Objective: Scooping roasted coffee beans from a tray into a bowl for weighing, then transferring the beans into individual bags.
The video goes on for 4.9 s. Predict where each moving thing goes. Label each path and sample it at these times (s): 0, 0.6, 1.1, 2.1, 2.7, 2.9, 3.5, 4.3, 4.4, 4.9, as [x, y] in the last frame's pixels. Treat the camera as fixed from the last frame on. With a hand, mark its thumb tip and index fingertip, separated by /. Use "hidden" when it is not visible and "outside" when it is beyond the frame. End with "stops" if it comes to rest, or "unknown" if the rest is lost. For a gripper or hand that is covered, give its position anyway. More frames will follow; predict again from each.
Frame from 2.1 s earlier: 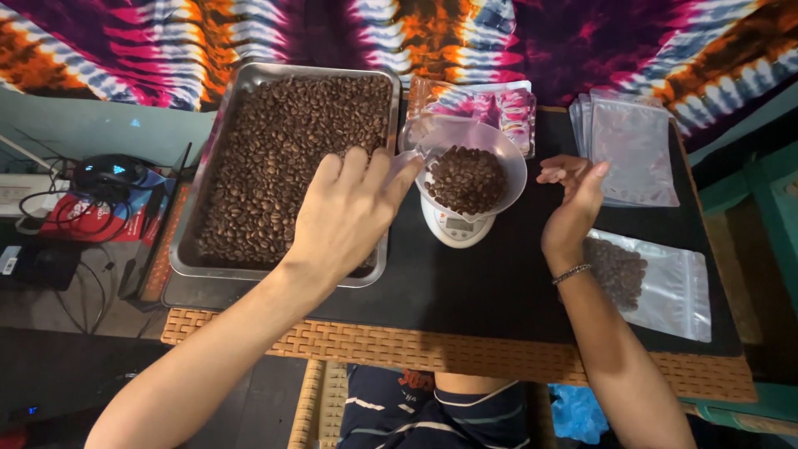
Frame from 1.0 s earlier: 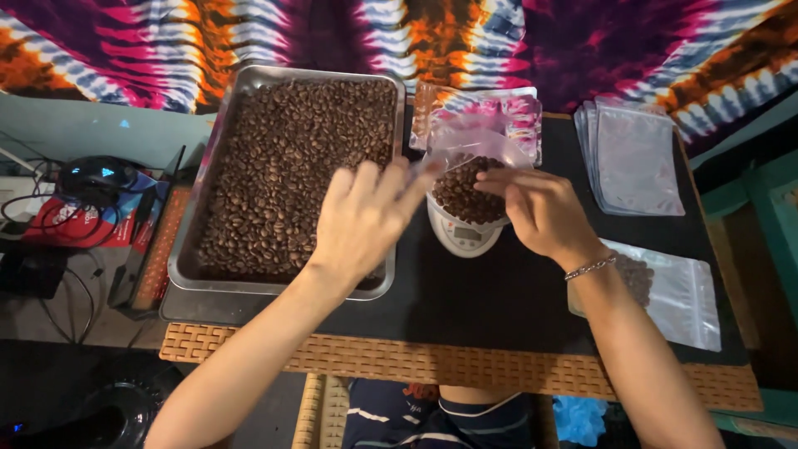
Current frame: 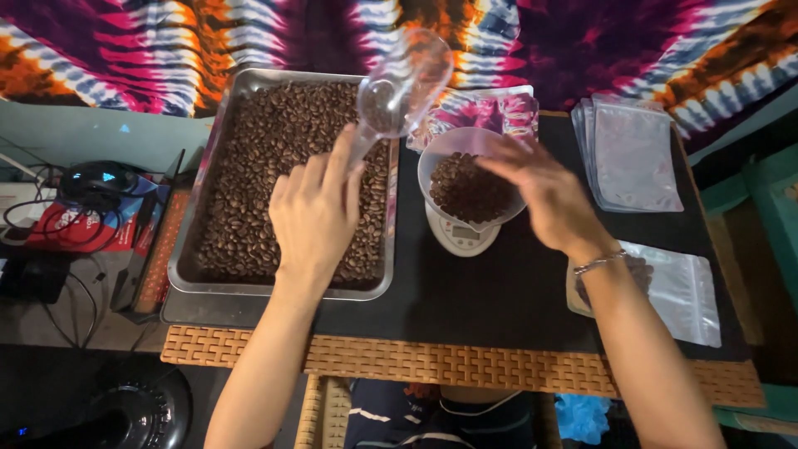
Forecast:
clear plastic scoop: [389, 102] [315, 134] [323, 145] stops
left hand: [358, 165]/[349, 132] [303, 173]/[285, 145] [317, 170]/[278, 140] [481, 183]/[483, 169] [487, 172]/[494, 160] [477, 163]/[481, 154] [351, 202]/[358, 194] [413, 168]/[403, 166] [448, 175]/[436, 171] [488, 209]/[488, 165]
right hand: [522, 174]/[479, 159] [654, 169]/[655, 150] [606, 172]/[600, 162] [639, 177]/[585, 167] [638, 179]/[587, 166] [636, 177]/[586, 167] [624, 184]/[583, 167] [627, 181]/[575, 169] [628, 180]/[578, 171] [633, 180]/[581, 174]

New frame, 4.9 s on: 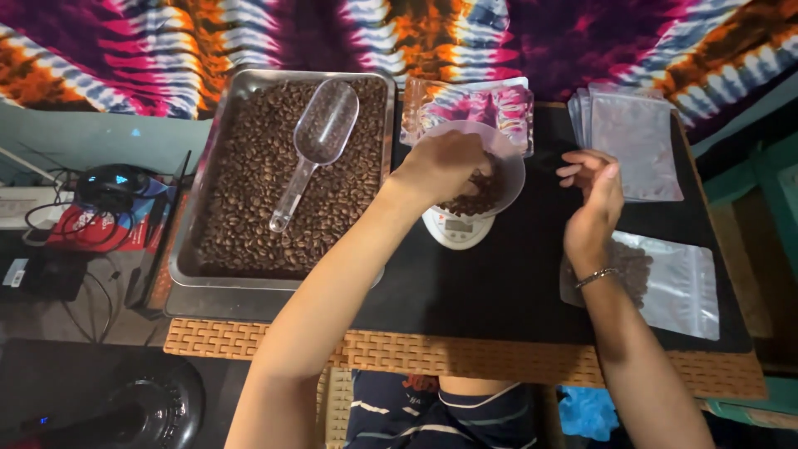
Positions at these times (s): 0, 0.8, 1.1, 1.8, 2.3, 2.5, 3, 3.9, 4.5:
left hand: [480, 201]/[479, 158] [500, 164]/[485, 146] [460, 151]/[455, 145] [307, 181]/[330, 185] [430, 171]/[430, 162] [452, 174]/[443, 150] [456, 165]/[439, 164] [381, 183]/[383, 163] [442, 164]/[437, 155]

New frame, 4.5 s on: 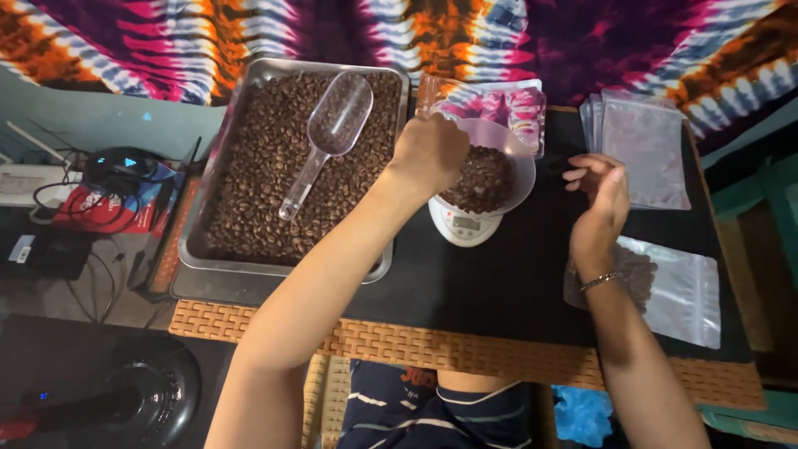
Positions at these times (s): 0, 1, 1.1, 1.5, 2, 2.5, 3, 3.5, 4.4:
left hand: [451, 162]/[447, 152] [349, 177]/[344, 172] [338, 190]/[334, 181] [400, 155]/[391, 159] [427, 124]/[421, 120] [411, 129]/[405, 130] [418, 134]/[410, 134] [441, 167]/[454, 160] [459, 167]/[450, 167]
right hand: [625, 171]/[577, 167] [621, 167]/[574, 164] [621, 167]/[575, 163] [620, 168]/[575, 165] [474, 187]/[469, 185] [454, 190]/[438, 191] [546, 145]/[496, 153] [660, 159]/[594, 146] [655, 160]/[584, 147]

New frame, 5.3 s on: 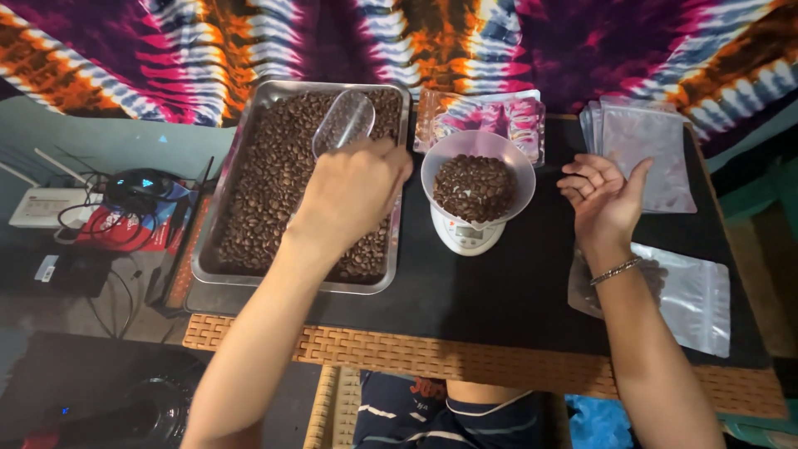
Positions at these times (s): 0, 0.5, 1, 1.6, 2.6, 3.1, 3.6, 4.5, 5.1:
silver zip pouch with clear front: [483, 115] [483, 115] [483, 115] [481, 117] [474, 209] [464, 277] [433, 298] [464, 327] [463, 329]
left hand: [402, 170]/[400, 164] [400, 146]/[379, 158] [402, 173]/[384, 178] [384, 153]/[370, 170] [434, 171]/[440, 175] [464, 235]/[467, 225] [482, 273]/[457, 258] [465, 299]/[458, 289] [459, 300]/[464, 275]
right hand: [653, 164]/[580, 157] [650, 165]/[580, 157] [603, 150]/[595, 162] [525, 140]/[541, 133] [578, 196]/[546, 184] [497, 233]/[517, 181] [490, 265]/[498, 242] [525, 289]/[503, 287] [495, 277]/[485, 273]

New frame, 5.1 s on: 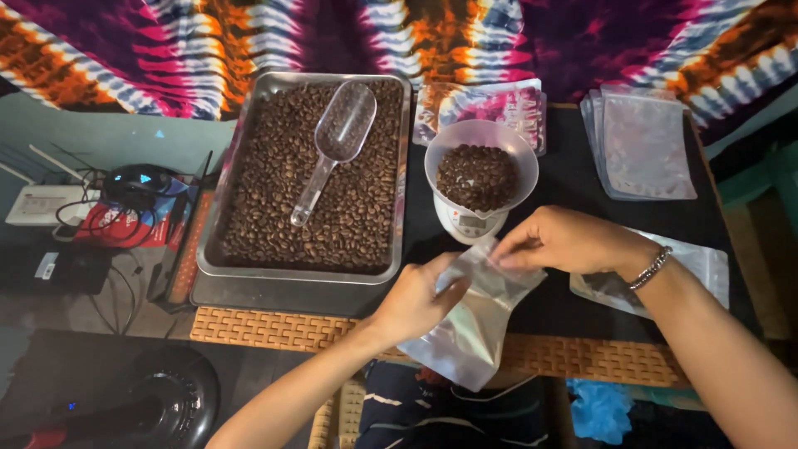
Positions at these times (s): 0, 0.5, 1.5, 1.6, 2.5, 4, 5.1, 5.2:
translucent plastic bowl: [481, 168] [481, 168] [477, 167] [477, 168] [479, 166] [478, 170] [521, 127] [520, 126]
silver zip pouch with clear front: [471, 314] [478, 312] [460, 289] [460, 288] [465, 293] [468, 297] [489, 270] [488, 271]
left hand: [466, 287]/[470, 263] [462, 261]/[477, 256] [448, 215]/[519, 236] [449, 213]/[517, 234] [446, 210]/[523, 235] [458, 231]/[528, 254] [468, 205]/[546, 212] [470, 203]/[544, 207]
right hand: [501, 264]/[491, 260] [496, 265]/[491, 279] [504, 164]/[518, 161] [510, 170]/[512, 162] [521, 158]/[522, 147] [514, 168]/[516, 162] [586, 125]/[570, 109] [584, 126]/[571, 110]

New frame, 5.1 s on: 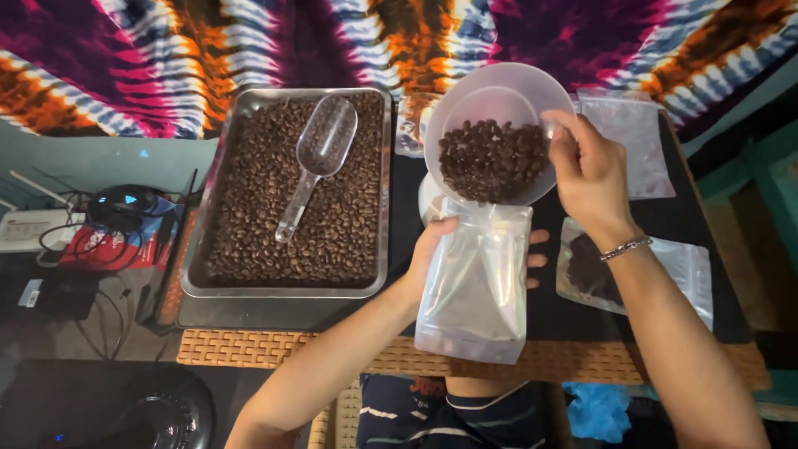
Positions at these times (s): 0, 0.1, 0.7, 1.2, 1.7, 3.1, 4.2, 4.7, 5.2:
translucent plastic bowl: [500, 136] [499, 136] [507, 136] [513, 139] [509, 140] [514, 145] [503, 143] [497, 142] [507, 151]
left hand: [451, 216]/[529, 220] [452, 215]/[527, 215] [455, 214]/[523, 212] [457, 215]/[525, 213] [456, 210]/[526, 211] [455, 207]/[523, 210] [444, 207]/[522, 205] [447, 198]/[522, 206] [442, 200]/[522, 204]
right hand: [562, 132]/[547, 117] [560, 133]/[547, 118] [573, 133]/[561, 114] [583, 137]/[572, 113] [576, 136]/[566, 113] [584, 137]/[576, 116] [574, 142]/[573, 117] [568, 146]/[563, 123] [579, 160]/[584, 140]

